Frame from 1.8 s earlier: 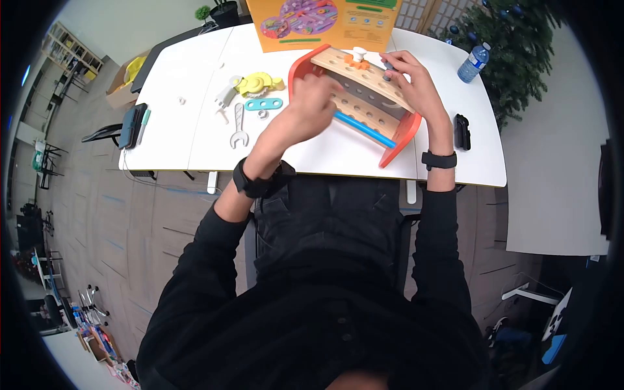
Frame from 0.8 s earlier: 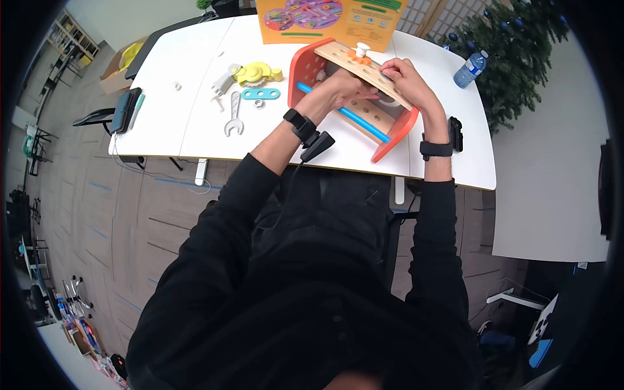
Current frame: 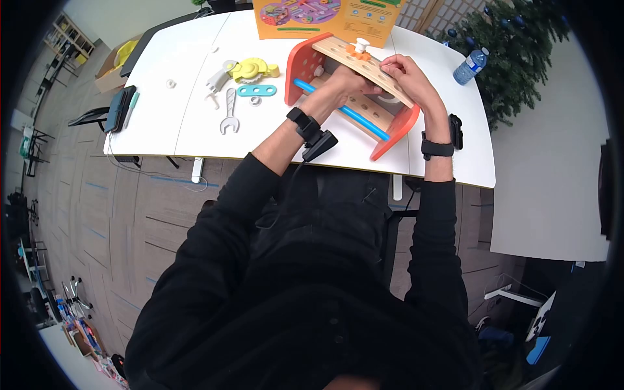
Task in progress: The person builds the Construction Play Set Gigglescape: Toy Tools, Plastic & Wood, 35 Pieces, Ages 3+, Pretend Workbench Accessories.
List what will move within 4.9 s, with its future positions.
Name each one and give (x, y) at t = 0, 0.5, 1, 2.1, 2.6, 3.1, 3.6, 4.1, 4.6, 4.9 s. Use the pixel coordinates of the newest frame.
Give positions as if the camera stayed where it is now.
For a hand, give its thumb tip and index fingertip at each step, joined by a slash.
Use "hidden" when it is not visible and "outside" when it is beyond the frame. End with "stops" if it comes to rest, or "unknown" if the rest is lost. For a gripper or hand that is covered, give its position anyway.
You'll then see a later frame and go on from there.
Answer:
toy workbench with red sides: (352, 94) (352, 94) (352, 94) (352, 94) (352, 94) (352, 94) (352, 95) (358, 78) stops
left hand: (378, 83)/(380, 69) (375, 88)/(381, 75) (379, 88)/(382, 72) (358, 83)/(361, 58) (364, 83)/(367, 63) (366, 79)/(367, 64) (316, 30)/(320, 33) (309, 59)/(303, 34) (309, 99)/(299, 52) (305, 101)/(299, 56)
right hand: (383, 64)/(380, 66) (380, 64)/(379, 66) (382, 64)/(382, 65) (381, 64)/(380, 65) (380, 64)/(379, 65) (379, 65)/(380, 64) (417, 85)/(429, 89) (420, 83)/(419, 72) (412, 106)/(425, 82) (427, 83)/(420, 86)

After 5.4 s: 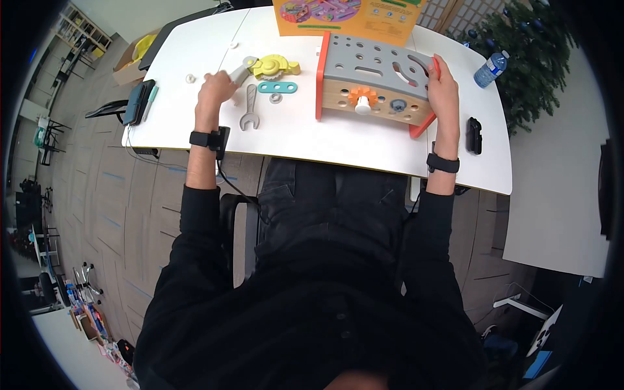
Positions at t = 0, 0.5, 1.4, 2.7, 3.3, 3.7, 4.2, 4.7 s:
white toy bolt: (244, 80) (260, 61) (437, 80) (436, 78) (436, 81) (434, 82) stops
left hand: (238, 81)/(230, 75) (264, 67)/(263, 57) (429, 78)/(446, 72) (430, 57)/(423, 62) stops
right hand: (432, 63)/(436, 53) (431, 63)/(435, 55) (441, 75)/(435, 55) (433, 77)/(460, 61) (454, 71)/(453, 64) (473, 75)/(459, 66) (489, 87)/(474, 86) (478, 76)/(463, 78)

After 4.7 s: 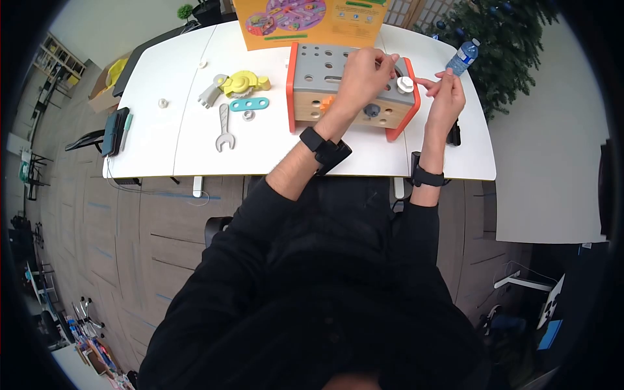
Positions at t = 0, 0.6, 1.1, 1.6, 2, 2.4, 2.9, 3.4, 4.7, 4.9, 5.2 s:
yellow and gray toy saw: (236, 86) (236, 86) (236, 86) (239, 84) (232, 41) (298, 23) (310, 32) stops
teal three-hole strip: (250, 104) (250, 104) (250, 104) (250, 104) (250, 104) (250, 104) (250, 104) (250, 104) (252, 102) (249, 92) (277, 73)
left hand: (398, 55)/(390, 66) (397, 59)/(391, 69) (280, 20)/(285, 13) (213, 85)/(218, 66) (221, 51)/(221, 31) (305, 27)/(302, 11) (317, 38)/(312, 12) (242, 75)/(240, 63) (241, 107)/(242, 96) (236, 99)/(235, 89) (255, 83)/(266, 72)
right hand: (450, 69)/(435, 73) (400, 61)/(390, 50) stops

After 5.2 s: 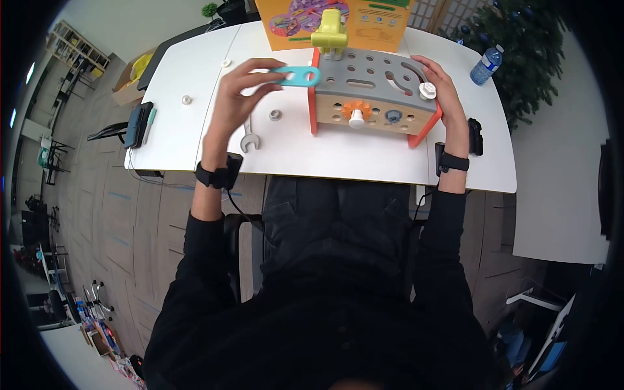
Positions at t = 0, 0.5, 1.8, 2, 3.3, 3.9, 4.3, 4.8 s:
teal three-hole strip: (295, 76) (354, 81) (347, 74) stops
gray toy wrench: (249, 134) (249, 134) (249, 134) (249, 134) (271, 106) (350, 161) (359, 150) (345, 168)
gray toy nut: (275, 114) (275, 114) (275, 114) (275, 114) (272, 113) (322, 137) (358, 156) (366, 148)
left hand: (277, 85)/(287, 74) (319, 80)/(345, 77) (276, 62)/(293, 58) (271, 105)/(272, 94) (281, 115)/(268, 107) (338, 172)/(337, 157) (349, 155)/(353, 135) (344, 157)/(348, 136)
right hand: (425, 65)/(412, 56) (425, 64)/(413, 56) (425, 65)/(412, 56) (425, 65)/(412, 56) (423, 63)/(414, 56) (409, 110)/(408, 107) (373, 182)/(378, 168) (363, 181)/(367, 151)

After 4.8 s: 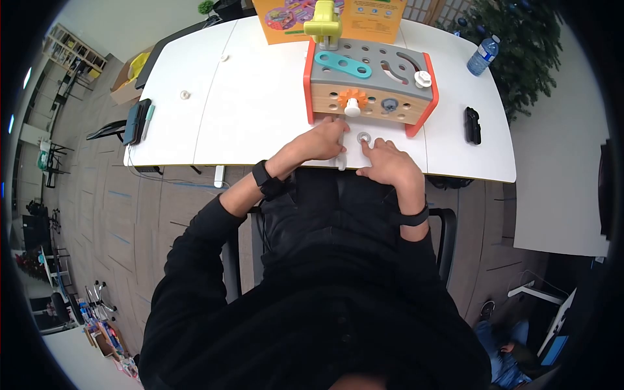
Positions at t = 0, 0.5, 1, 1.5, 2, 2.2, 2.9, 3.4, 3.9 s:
gray toy wrench: (341, 154) (354, 141) (359, 131) (360, 131) (364, 150) (371, 150) (362, 137) (371, 126) (370, 124)
gray toy nut: (364, 137) (373, 125) (374, 120) (375, 120) hidden hidden hidden hidden hidden
left hand: (342, 147)/(346, 126) (352, 141)/(346, 116) (356, 136)/(351, 118) (353, 147)/(357, 122) (358, 167)/(368, 146) (363, 170)/(375, 148) (348, 167)/(346, 121) (355, 171)/(368, 130) (360, 170)/(371, 130)
right hand: (361, 170)/(364, 140) (376, 160)/(374, 128) (376, 158)/(377, 120) (377, 156)/(379, 120) (379, 143)/(375, 121) (382, 138)/(371, 120) (366, 152)/(367, 129) (387, 142)/(374, 131) (390, 143)/(378, 125)

